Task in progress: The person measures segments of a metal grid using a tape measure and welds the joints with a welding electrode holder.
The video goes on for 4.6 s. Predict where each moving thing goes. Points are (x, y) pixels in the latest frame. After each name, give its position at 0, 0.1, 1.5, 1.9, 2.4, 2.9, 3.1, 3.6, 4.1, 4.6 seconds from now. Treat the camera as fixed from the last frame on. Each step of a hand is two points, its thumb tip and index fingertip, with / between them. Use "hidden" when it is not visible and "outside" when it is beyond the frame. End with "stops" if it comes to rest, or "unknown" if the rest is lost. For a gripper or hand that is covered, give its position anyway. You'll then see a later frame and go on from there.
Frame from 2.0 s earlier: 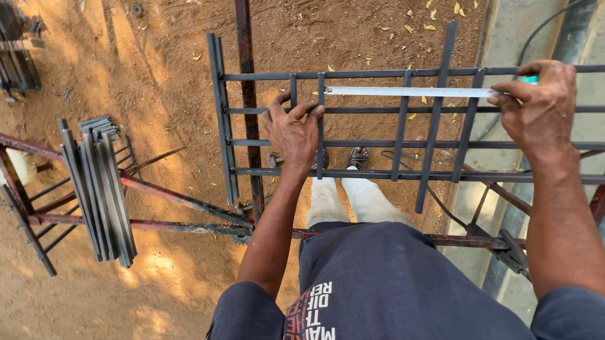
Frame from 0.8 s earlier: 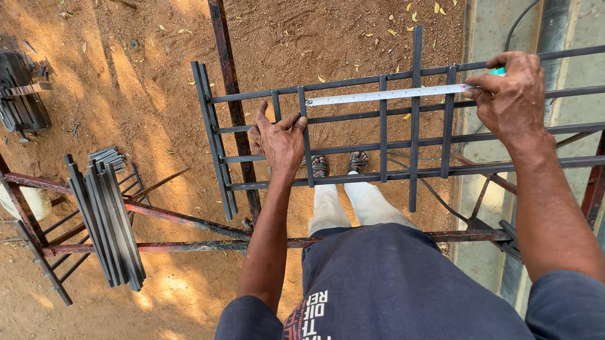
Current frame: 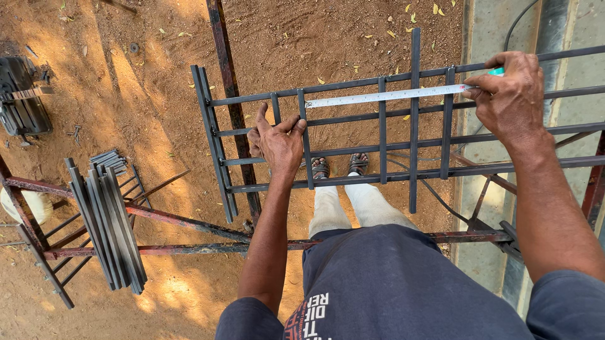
white and green tape measure: (496, 75) (496, 74) (569, 198) (564, 201) (574, 193) stops
black welding electrode holder with rod: (506, 240) (506, 240) (506, 240) (506, 240) (506, 240) (506, 240) (506, 240) (512, 228) (525, 279) outside
left hand: (306, 124)/(299, 119) (307, 124)/(298, 118) (277, 105)/(267, 106) (276, 104)/(258, 104) (281, 103)/(255, 94) (286, 94)/(257, 85) (285, 93)/(257, 86) (282, 96)/(266, 104) (283, 92)/(268, 102) (285, 95)/(263, 101)
right hand: (471, 94)/(471, 89) (471, 94)/(471, 90) (569, 200)/(577, 186) (571, 202)/(583, 189) (600, 196)/outside (477, 198)/(466, 199) (507, 187)/(491, 184) (516, 185)/(504, 187) (549, 253)/(542, 250) (523, 239)/(452, 199)

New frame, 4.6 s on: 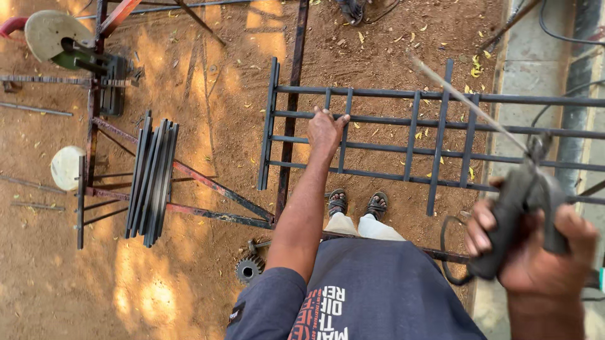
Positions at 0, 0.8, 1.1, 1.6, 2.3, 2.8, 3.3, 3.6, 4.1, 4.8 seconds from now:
black welding electrode holder with rod: (515, 208) (462, 150) (458, 153) (444, 166) (450, 182) (451, 182) (453, 182) (451, 185) stops
left hand: (350, 115)/(328, 118) (347, 119)/(324, 111) (349, 121)/(327, 113) (312, 173)/(313, 159) (314, 173)/(322, 163) (315, 174)/(323, 162) (329, 176)/(335, 161) (327, 177)/(342, 166) (329, 181)/(343, 171) (330, 181)/(343, 171)
right hand: (567, 218)/(498, 199) (469, 168)/(461, 158) (447, 176)/(460, 160) (450, 184)/(459, 170) (446, 199)/(462, 184) (444, 201)/(460, 187) (447, 200)/(462, 184) (444, 202)/(460, 186) (441, 204)/(456, 185) (438, 204)/(454, 187)

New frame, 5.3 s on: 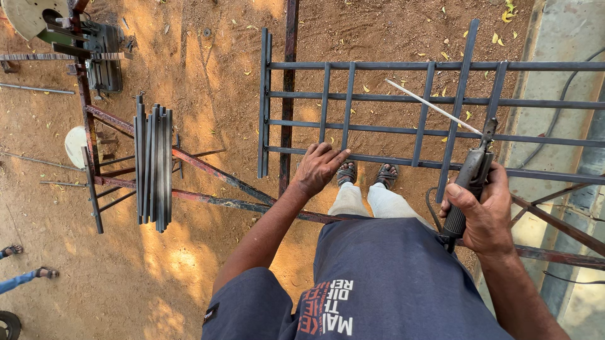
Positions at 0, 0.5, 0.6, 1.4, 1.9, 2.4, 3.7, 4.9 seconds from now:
black welding electrode holder with rod: (470, 181) (471, 165) (429, 142) (366, 136) (365, 138) (364, 140) (364, 141) outside
left hand: (335, 161)/(349, 149) (338, 120)/(311, 99) (339, 111)/(313, 96) (318, 100)/(312, 100) (316, 100)/(313, 97) (317, 102)/(313, 97) (322, 104)/(316, 97) (311, 114)/(304, 106)
right hand: (454, 188)/(472, 164) (435, 183)/(471, 138) (391, 178)/(444, 119) (346, 170)/(383, 112) (348, 169)/(382, 115) (345, 172)/(380, 118) (347, 175)/(382, 119) outside

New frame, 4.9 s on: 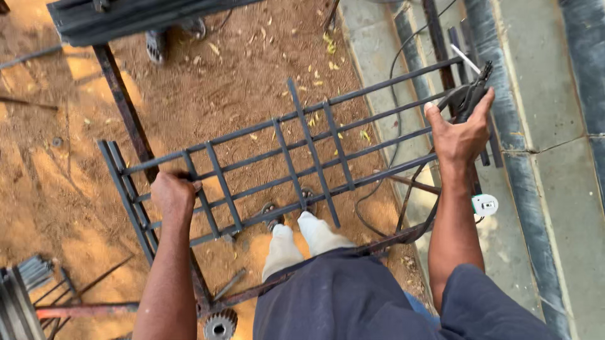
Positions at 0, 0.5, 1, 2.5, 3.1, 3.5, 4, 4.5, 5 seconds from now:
black welding electrode holder with rod: (468, 97) (462, 98) (459, 98) (456, 97) (456, 98) (456, 95) (468, 99) (485, 118) (472, 134)
right hand: (430, 106)/(496, 86) (422, 114)/(486, 91) (421, 116)/(483, 90) (421, 115)/(480, 90) (426, 117)/(486, 89) (425, 117)/(484, 89) (435, 121)/(497, 91) (444, 133)/(511, 107) (430, 135)/(490, 112)

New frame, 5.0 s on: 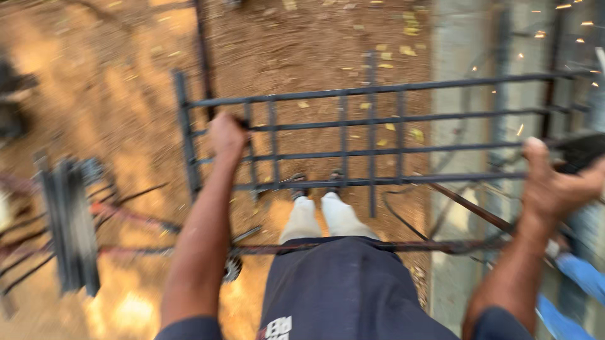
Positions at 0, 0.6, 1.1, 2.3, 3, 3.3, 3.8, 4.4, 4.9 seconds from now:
black welding electrode holder with rod: (579, 153) (303, 161) (291, 164) (290, 162) (299, 159) (305, 158) (305, 159) (300, 161) (295, 164)
left hand: (246, 129)/(242, 122) (245, 126)/(239, 121) (245, 127)/(239, 121) (250, 127)/(237, 120) (245, 122)/(230, 113) (243, 126)/(233, 118) (239, 124)/(231, 117) (260, 125)/(249, 121) (259, 124)/(250, 124)
right hand: (521, 142)/outside (278, 192)/(314, 133) (268, 194)/(298, 139) (271, 194)/(299, 139) (273, 187)/(307, 134) (280, 184)/(317, 132) (280, 187)/(317, 134) (276, 192)/(312, 138) (275, 193)/(307, 142)

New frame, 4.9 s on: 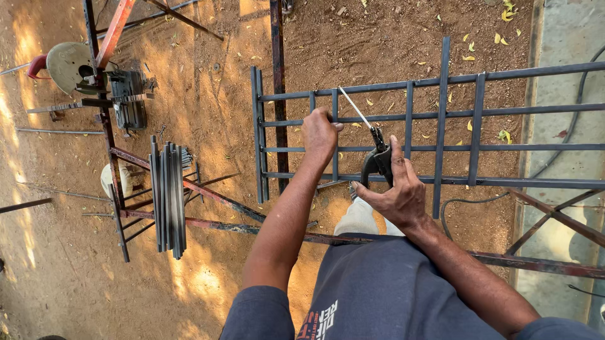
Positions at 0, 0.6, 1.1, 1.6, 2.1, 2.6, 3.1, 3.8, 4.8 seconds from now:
white and green tape measure: hidden hidden hidden hidden hidden outside outside outside (423, 210)
black welding electrode holder with rod: (379, 161) (378, 164) (376, 165) (426, 163) (523, 264) (519, 253) (482, 244) stops
left hand: (340, 123)/(331, 123) (343, 126)/(333, 125) (344, 125)/(335, 124) (346, 125)/(335, 122) (345, 117)/(334, 115) (341, 112)/(328, 109) (334, 114)/(322, 111) (332, 143)/(322, 134) (325, 182)/(331, 192)
right hand: (356, 188)/(396, 137) (356, 189)/(395, 139) (356, 189)/(392, 141) (393, 185)/(450, 140) (483, 253)/(545, 270) (506, 241)/(543, 275) (498, 278)/(523, 294) outside (419, 209)/(412, 195)

